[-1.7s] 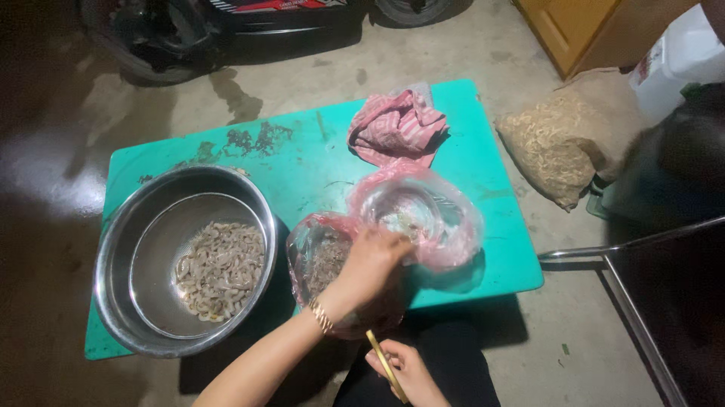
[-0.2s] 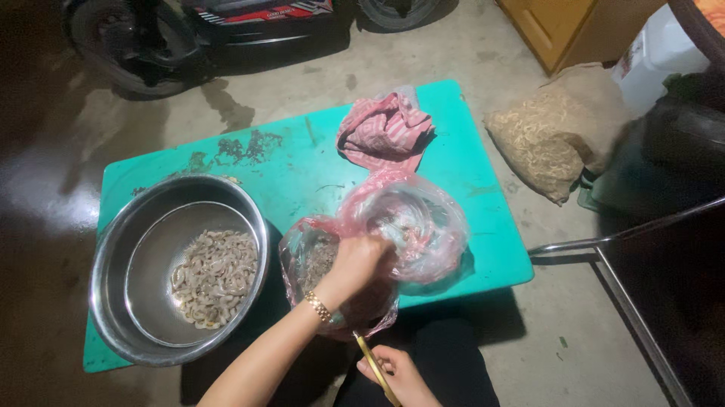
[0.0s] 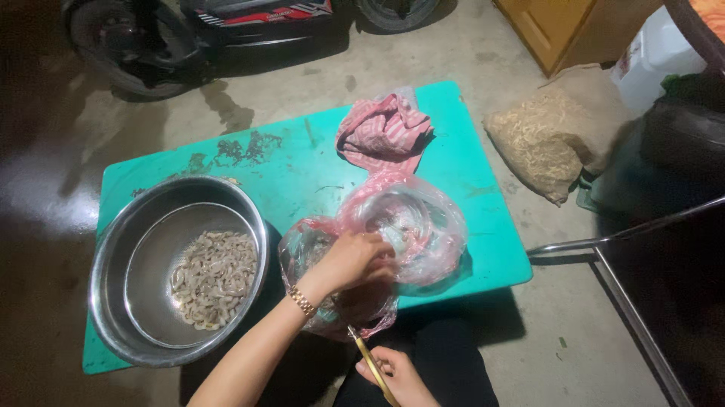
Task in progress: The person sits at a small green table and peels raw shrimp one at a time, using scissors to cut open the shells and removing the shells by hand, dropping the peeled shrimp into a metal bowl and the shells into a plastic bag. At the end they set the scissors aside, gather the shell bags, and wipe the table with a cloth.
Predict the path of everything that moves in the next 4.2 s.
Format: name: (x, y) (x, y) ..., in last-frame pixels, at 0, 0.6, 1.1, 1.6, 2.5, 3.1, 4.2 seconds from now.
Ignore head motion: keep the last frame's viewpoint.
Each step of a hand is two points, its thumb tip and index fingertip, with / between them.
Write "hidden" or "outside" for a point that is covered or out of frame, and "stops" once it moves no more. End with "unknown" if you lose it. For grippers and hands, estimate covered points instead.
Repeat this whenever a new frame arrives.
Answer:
gold-handled scissors: (364, 350) (361, 350) (359, 356) (363, 355) (379, 325) (389, 316) (382, 336)
small raw shrimp: hidden (385, 229) hidden hidden (341, 285) (274, 275) hidden
left hand: (385, 268)/(384, 258) (390, 235)/(387, 228) (385, 258)/(388, 257) (386, 256)/(391, 256) (333, 285)/(336, 279) (267, 286)/(266, 274) (410, 232)/(411, 225)
right hand: (359, 367)/(363, 370) (357, 369)/(363, 372) (355, 373)/(361, 376) (358, 372)/(363, 375) (379, 353)/(375, 345) (389, 332)/(382, 332) (380, 352)/(377, 356)

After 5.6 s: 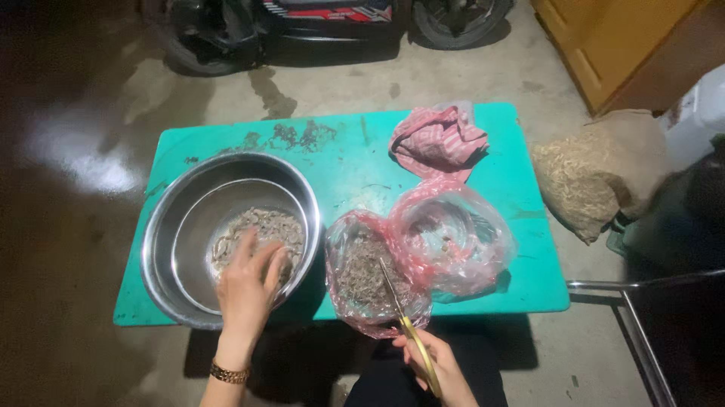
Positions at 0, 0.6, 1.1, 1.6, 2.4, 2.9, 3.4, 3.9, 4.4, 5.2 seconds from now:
gold-handled scissors: (407, 324) (513, 331) (520, 346) (486, 345) (495, 335) (524, 334) (488, 301) (474, 297) (466, 297) (485, 286)
nearly empty pink plastic bag: (452, 237) (455, 240) (459, 253) (446, 243) (436, 228) (461, 245) (453, 244) (451, 240) (458, 241) (440, 225)
left hand: (283, 255)/(278, 241) (471, 315)/(485, 291) (467, 312)/(473, 298) (418, 223)/(421, 223) (390, 201)/(393, 182) (463, 303)/(466, 257) (447, 301)/(457, 271) (418, 263)/(397, 232) (456, 256)/(450, 252) (425, 234)/(420, 212)
right hand: (409, 343)/(398, 344) (530, 339)/(484, 338) (527, 361)/(493, 351) (532, 383)/(487, 348) (527, 345)/(465, 349) (552, 353)/(492, 347) (499, 310)/(472, 318) (471, 304)/(475, 317) (459, 311)/(483, 304) (480, 306)/(500, 288)

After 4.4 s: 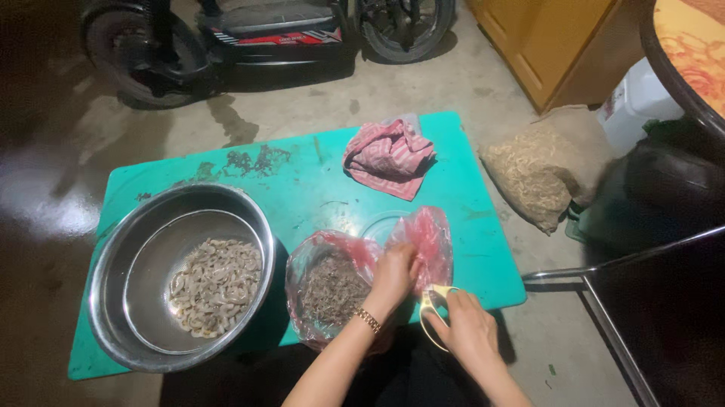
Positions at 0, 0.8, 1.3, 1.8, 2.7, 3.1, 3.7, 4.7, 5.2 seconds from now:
gold-handled scissors: (433, 298) (447, 286) (427, 272) (423, 267) (428, 272) stops
pink plastic bag of shrimp shells: (334, 289) (334, 289) (334, 289) (334, 289) (334, 289) (334, 289) (351, 291) (340, 283) (339, 282)
nearly empty pink plastic bag: (419, 245) (401, 232) (388, 233) (394, 221) (387, 224) (390, 230) stops
left hand: (420, 260)/(414, 257) (389, 242)/(381, 221) (392, 254)/(390, 247) (401, 233)/(397, 231) (396, 261)/(395, 239) (334, 337)/(332, 322) (331, 247)/(339, 233) (310, 249)/(305, 216) (303, 310)/(288, 277)
right hand: (428, 313)/(449, 303) (444, 305)/(462, 286) (425, 284)/(434, 269) (424, 283)/(437, 271) unknown

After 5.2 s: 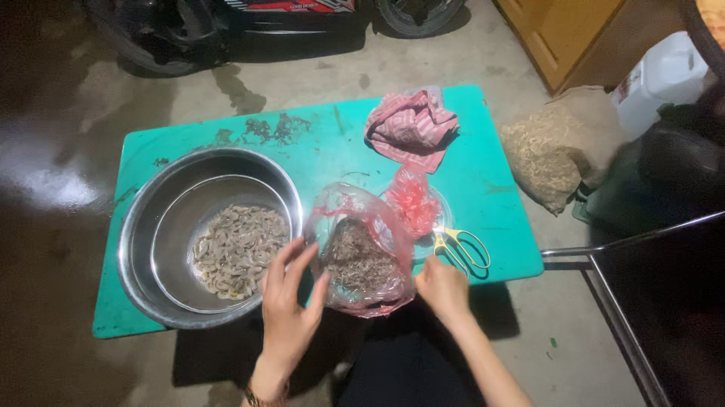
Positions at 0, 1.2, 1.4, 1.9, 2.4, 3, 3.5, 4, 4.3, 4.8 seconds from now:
pink plastic bag of shrimp shells: (361, 252) (359, 220) (360, 227) (348, 238) (339, 238) (363, 237) stops
left hand: (325, 278)/(312, 245) (317, 223)/(314, 213) (323, 240)/(323, 223) (396, 265)/(393, 269) (396, 250)/(392, 250) (328, 232)/(326, 216) (417, 278)/(409, 262) (418, 273)/(413, 273) (377, 269)/(375, 265) (343, 270)/(341, 244)
right hand: (422, 269)/(428, 268) (447, 297)/(444, 296) (434, 291)/(434, 283) (441, 285)/(442, 279) (453, 307)/(453, 301) (445, 308)/(443, 302) (469, 312)/(461, 307) (470, 312)/(461, 308) (478, 312)/(469, 310) (437, 282)/(443, 269)

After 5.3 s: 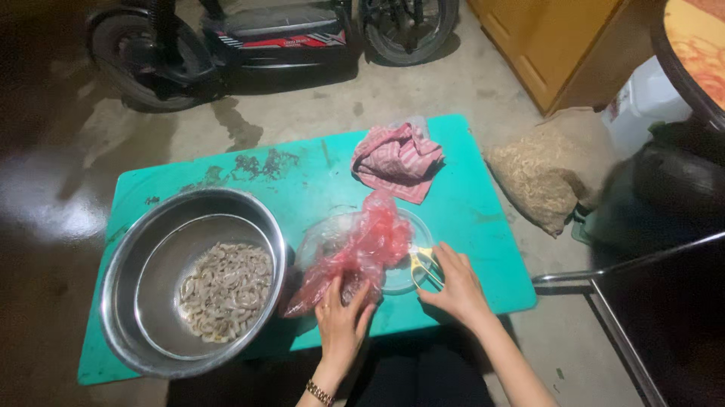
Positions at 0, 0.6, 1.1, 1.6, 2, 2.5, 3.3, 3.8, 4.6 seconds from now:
gold-handled scissors: (421, 260) (421, 239) stops
pink striped cloth: (398, 159) (398, 154) (428, 168) (451, 166) (460, 170) (492, 257) (428, 319) (517, 343) (403, 331)
pink plastic bag of shrimp shells: (335, 262) (327, 226) (335, 236) (338, 213) (335, 212) (336, 206) stops
nearly empty pink plastic bag: (384, 230) (413, 188) stops
clear round plastic lid: (393, 251) (408, 214) stops
left hand: (372, 308)/(365, 282) (356, 265)/(346, 241) (347, 286)/(340, 259) (347, 243)/(350, 219) (347, 237)/(347, 210) (322, 343)/(326, 331) (321, 367)/(324, 355) (341, 350)/(342, 338) (324, 350)/(324, 338)
right hand: (420, 291)/(436, 246) (388, 186)/(385, 148) (434, 157)/(433, 154) (449, 182)/(446, 151) (476, 149)/(476, 137) (520, 262)/(501, 229) (424, 344)/(411, 318) (511, 361)/(499, 357) (394, 360)/(378, 337)

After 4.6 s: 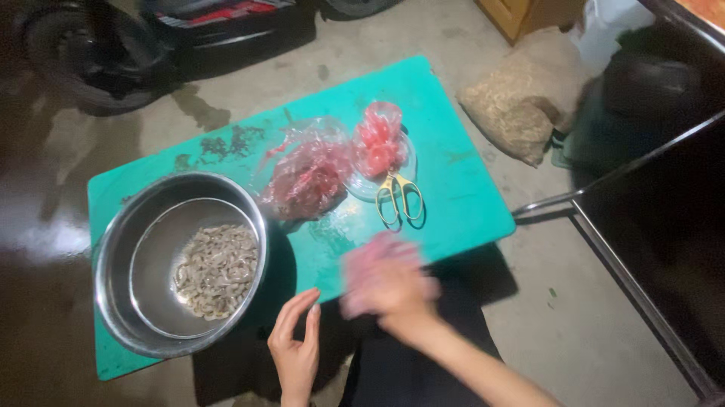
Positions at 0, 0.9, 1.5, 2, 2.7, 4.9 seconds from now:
pink striped cloth: (385, 277) (577, 196) outside hidden hidden hidden
left hand: (315, 308)/(314, 298) (350, 292)/(352, 281) (362, 293)/(364, 283) (327, 287)/(328, 275) (279, 314)/(278, 301) outside
right hand: (387, 307)/(368, 289) (610, 201)/(595, 165) outside (651, 93)/(654, 86) (394, 183)/(390, 175) unknown

